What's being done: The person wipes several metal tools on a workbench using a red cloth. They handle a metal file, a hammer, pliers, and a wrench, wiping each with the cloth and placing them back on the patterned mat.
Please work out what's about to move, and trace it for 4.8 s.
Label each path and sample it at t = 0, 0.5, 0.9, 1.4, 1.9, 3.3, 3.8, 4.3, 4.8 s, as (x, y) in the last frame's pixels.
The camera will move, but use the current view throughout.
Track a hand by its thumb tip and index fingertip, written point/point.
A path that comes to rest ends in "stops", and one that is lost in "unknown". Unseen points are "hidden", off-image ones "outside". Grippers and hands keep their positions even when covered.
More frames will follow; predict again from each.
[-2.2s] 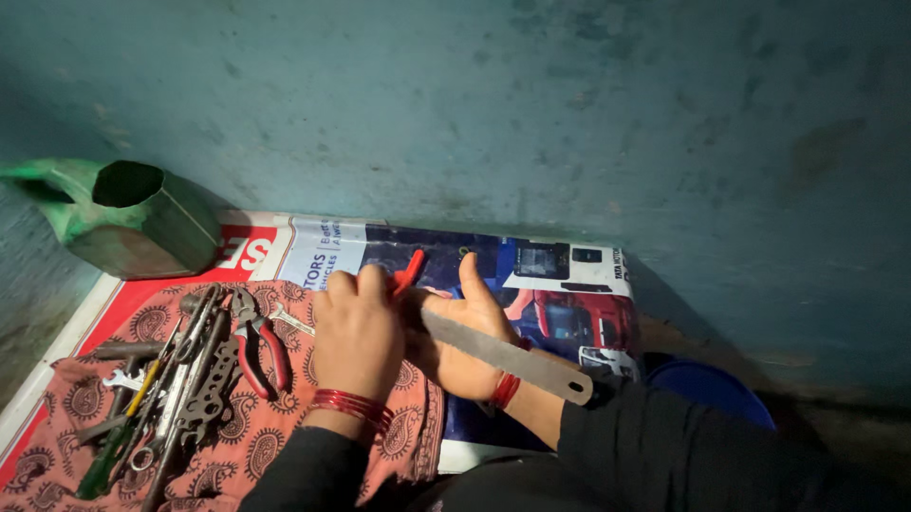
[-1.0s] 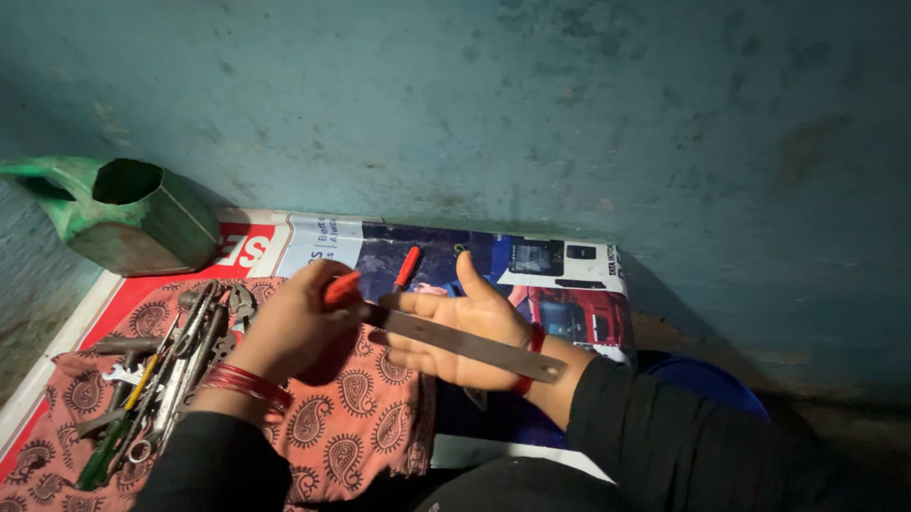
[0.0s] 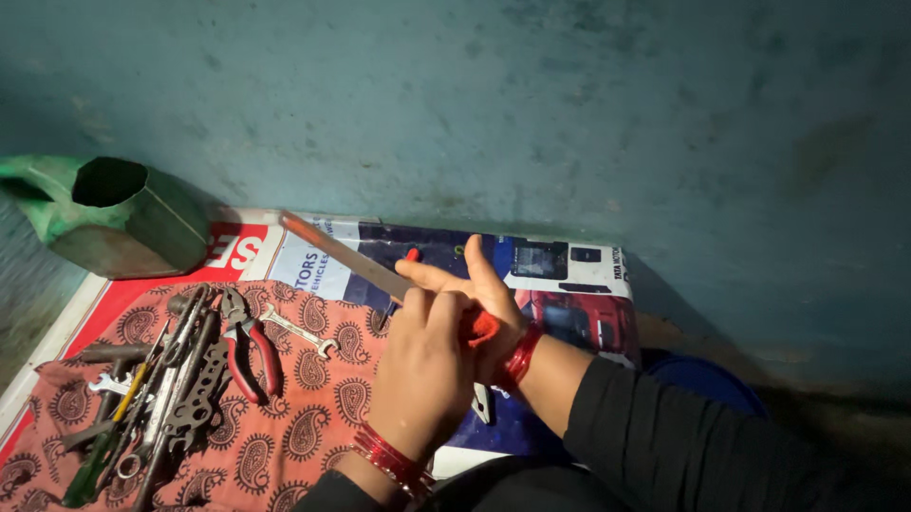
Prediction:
long flat metal file blade: (382, 277) (375, 271) (365, 287) (357, 283) (340, 284) (323, 287) (316, 286) (328, 306) (313, 308)
red cloth: (477, 327) (449, 307) (385, 270) (405, 280) (435, 301) (315, 322) (389, 309) (394, 310) (382, 306)
left hand: (462, 331)/(458, 303) (441, 309)/(426, 295) (386, 282)/(371, 267) (401, 295)/(388, 283) (425, 312)/(414, 293) (313, 322)/(299, 282) (380, 321)/(371, 278) (385, 325)/(376, 296) (381, 310)/(365, 295)
right hand: (480, 232)/(392, 269) (486, 238)/(399, 267) (463, 243)/(379, 282) (469, 242)/(375, 286) (471, 238)/(379, 290) (415, 293)/(364, 298) (434, 283)/(373, 305) (410, 281)/(352, 307) (372, 284)/(339, 308)

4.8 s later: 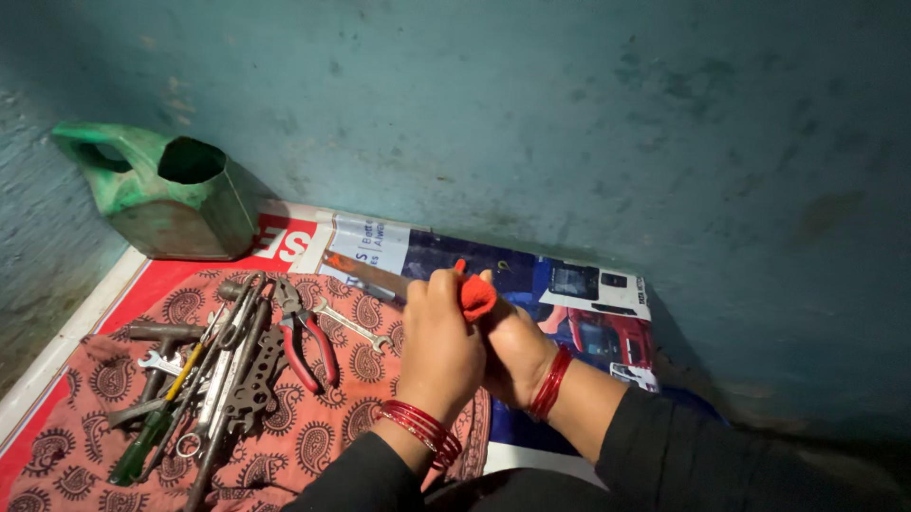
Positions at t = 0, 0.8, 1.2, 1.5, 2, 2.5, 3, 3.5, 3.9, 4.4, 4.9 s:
long flat metal file blade: (413, 293) (464, 325) (477, 329) (475, 323) (529, 354) (536, 351) (530, 359) (501, 401) (485, 388) (500, 375) (503, 390)
red cloth: (475, 297) (505, 314) (458, 292) (455, 294) (510, 313) (502, 313) (475, 307) (439, 314) (385, 307) (401, 304) (435, 307)
left hand: (474, 301)/(460, 286) (486, 323)/(489, 289) (449, 302)/(442, 279) (446, 301)/(439, 281) (494, 329)/(487, 308) (481, 325)/(478, 300) (455, 322)/(449, 301) (420, 320)/(420, 292) (388, 316)/(387, 305) (408, 316)/(398, 291) (429, 319)/(422, 301)
right hand: (473, 276)/(432, 296) (525, 265)/(445, 285) (532, 267)/(440, 289) (536, 259)/(437, 281) (526, 262)/(467, 294) (539, 258)/(455, 290) (538, 267)/(448, 293) (454, 369)/(439, 350) (448, 366)/(427, 348) (450, 327)/(427, 310) (447, 341)/(428, 331)

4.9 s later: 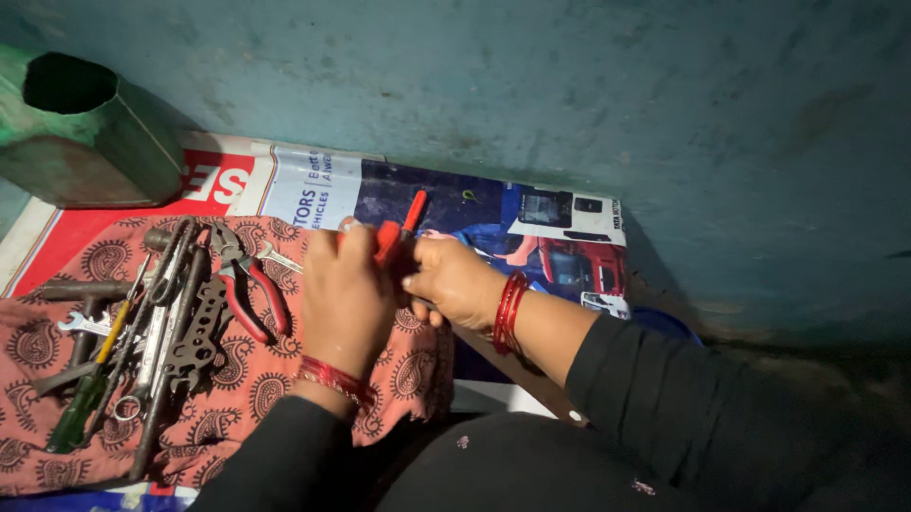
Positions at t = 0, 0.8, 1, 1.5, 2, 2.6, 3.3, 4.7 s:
long flat metal file blade: (467, 330) (420, 271) (406, 281) (389, 249) (395, 246) (400, 251) (390, 245) (383, 263)
red cloth: (386, 245) (313, 241) (321, 219) (370, 206) (374, 272) (385, 309) (383, 292) (361, 303)
left hand: (379, 258)/(370, 238) (282, 204)/(291, 193) (338, 197)/(340, 183) (390, 222)/(370, 192) (396, 290)/(375, 256) (391, 315)/(376, 283) (390, 295)/(381, 277) (347, 281)/(350, 282)
right hand: (403, 281)/(382, 271) (392, 247)/(377, 241) (384, 258)/(356, 231) (379, 181)/(366, 175) (408, 177)/(402, 168) (411, 173)/(406, 164) (393, 167)/(389, 159) (395, 187)/(410, 185)

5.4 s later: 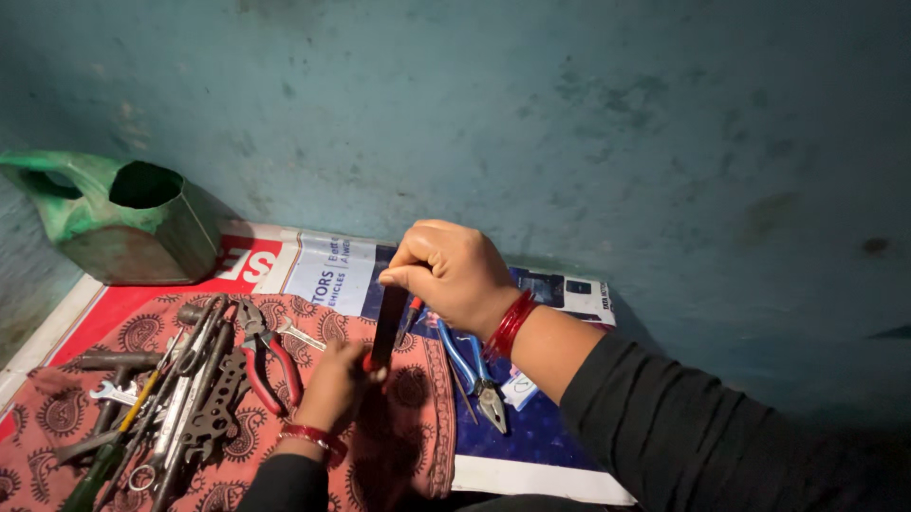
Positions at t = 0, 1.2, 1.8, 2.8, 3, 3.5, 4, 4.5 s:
long flat metal file blade: (384, 338) (373, 339) (370, 332) (365, 335) (390, 323) (470, 255) (396, 334) (384, 343)
red cloth: (370, 366) (360, 372) (365, 359) (369, 377) (367, 384) (416, 368) (406, 327) (260, 308)
left hand: (380, 374)/(377, 352) (367, 379)/(366, 361) (382, 355)/(372, 337) (382, 373)/(373, 363) (376, 384)/(371, 373) (430, 376)/(417, 355) (415, 355)/(413, 325) (248, 314)/(249, 292)
right hand: (387, 276)/(404, 275) (388, 276)/(389, 269) (381, 272)/(382, 267) (381, 272)/(380, 266) (414, 267)/(415, 231) (444, 267)/(436, 277) (427, 344)/(395, 339) (427, 357)/(395, 349)

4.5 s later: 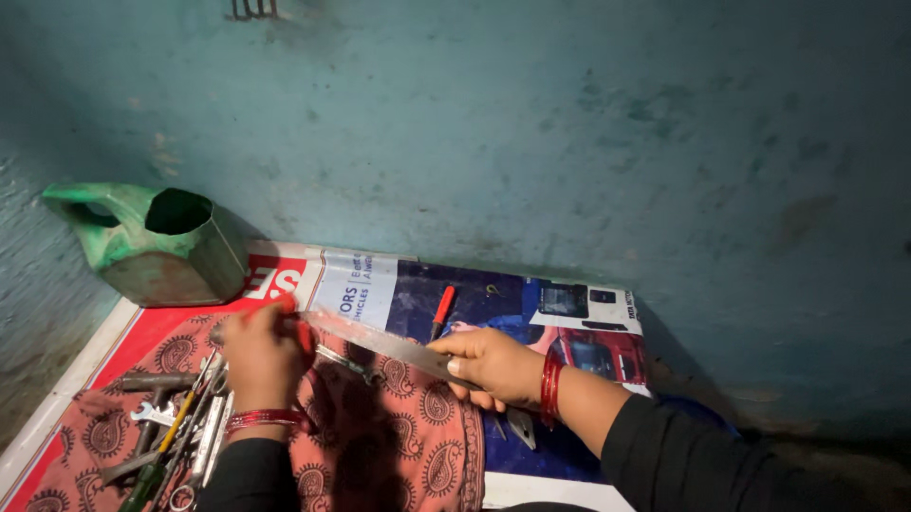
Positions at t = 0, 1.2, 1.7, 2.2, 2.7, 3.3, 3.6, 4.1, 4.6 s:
long flat metal file blade: (413, 354) (433, 334) (458, 345) (436, 347) (438, 346) (433, 335) (439, 347) (477, 271) (409, 321)
red cloth: (292, 321) (422, 354) (404, 391) (389, 337) (381, 299) (425, 347) (414, 391) (423, 397) (397, 438)
left hand: (280, 327)/(281, 307) (430, 368)/(421, 334) (411, 401)/(404, 384) (402, 323)/(396, 316) (379, 286)/(381, 262) (427, 355)/(425, 329) (415, 410)/(414, 385) (424, 412)/(417, 389) (247, 340)/(223, 289)
right hand: (455, 367)/(423, 359) (448, 292)/(448, 283) (503, 282)/(510, 240) (475, 349)/(476, 353) (443, 340)/(418, 333) (447, 289)/(449, 281) (459, 301)/(457, 275) (469, 301)/(474, 318) (433, 358)/(440, 353)

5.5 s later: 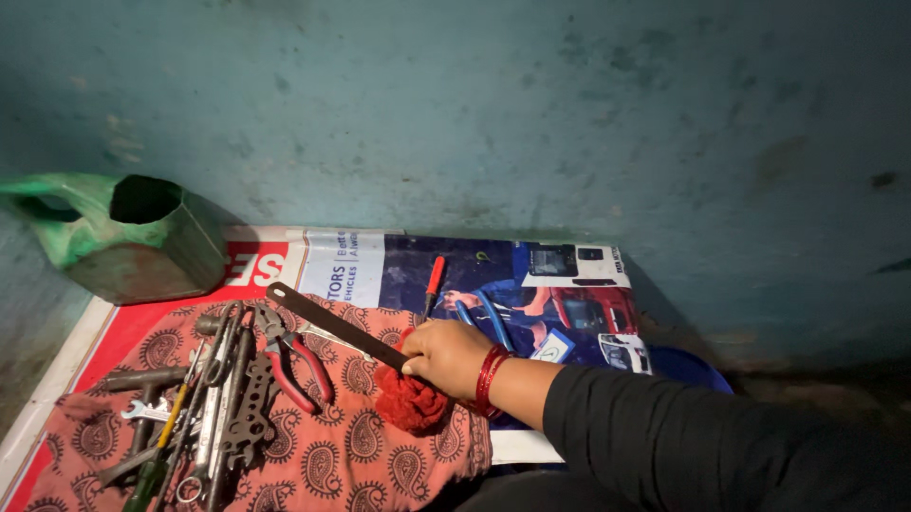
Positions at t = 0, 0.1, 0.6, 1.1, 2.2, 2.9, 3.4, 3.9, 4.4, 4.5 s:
long flat metal file blade: (373, 346) (371, 348) (366, 354) (314, 351) (194, 425) stops
red cloth: (411, 395) (411, 395) (411, 395) (411, 395) (411, 395) (411, 395) (411, 395) (345, 360) (366, 353) (352, 352)
red-handled pliers: (290, 357) (290, 357) (290, 357) (290, 357) (290, 357) (273, 342) (426, 330) (437, 360) (424, 414) (417, 416)
left hand: (302, 375)/(287, 347) (289, 376)/(271, 349) (259, 386)/(232, 365) (322, 419)/(288, 377) (267, 386)/(258, 360) (286, 346)/(274, 324) (379, 357)/(372, 334) (334, 393)/(319, 393) (369, 389)/(364, 383) (348, 375)/(343, 374)
right hand: (405, 368)/(406, 363) (405, 373)/(407, 368) (400, 378)/(400, 372) (332, 384)/(338, 389) (354, 411)/(345, 395) (391, 376)/(381, 367) (422, 311)/(415, 312) (431, 379)/(414, 330) (407, 430)/(395, 405) (407, 436)/(393, 408)

